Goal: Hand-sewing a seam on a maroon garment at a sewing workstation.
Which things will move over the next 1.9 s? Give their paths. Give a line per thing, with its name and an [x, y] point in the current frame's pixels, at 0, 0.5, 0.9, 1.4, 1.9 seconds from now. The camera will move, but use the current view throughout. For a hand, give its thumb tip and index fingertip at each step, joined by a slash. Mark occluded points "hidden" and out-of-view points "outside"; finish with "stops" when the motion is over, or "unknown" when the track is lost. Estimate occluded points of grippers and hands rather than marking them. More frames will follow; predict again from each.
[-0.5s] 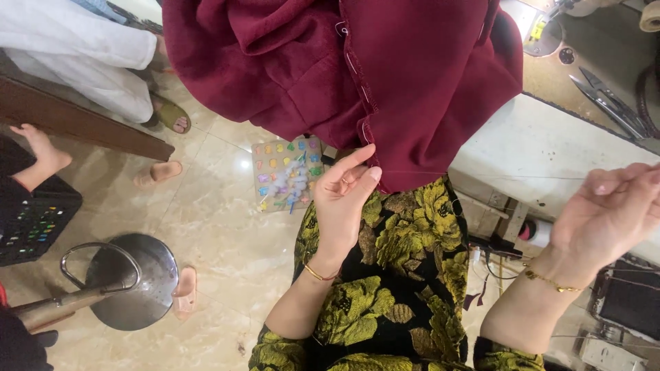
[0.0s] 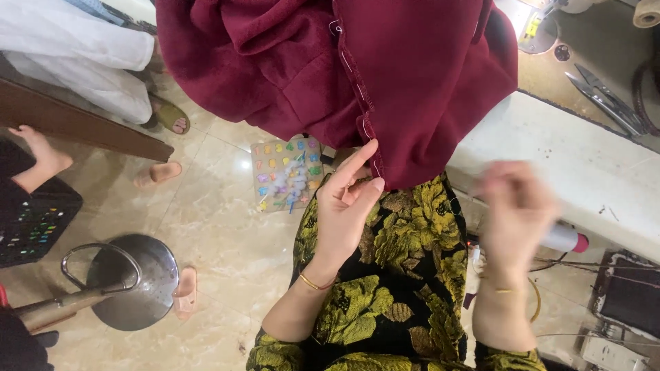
right hand: [495, 174]/[494, 173] [402, 187]/[398, 179] [405, 190]/[399, 181] stops

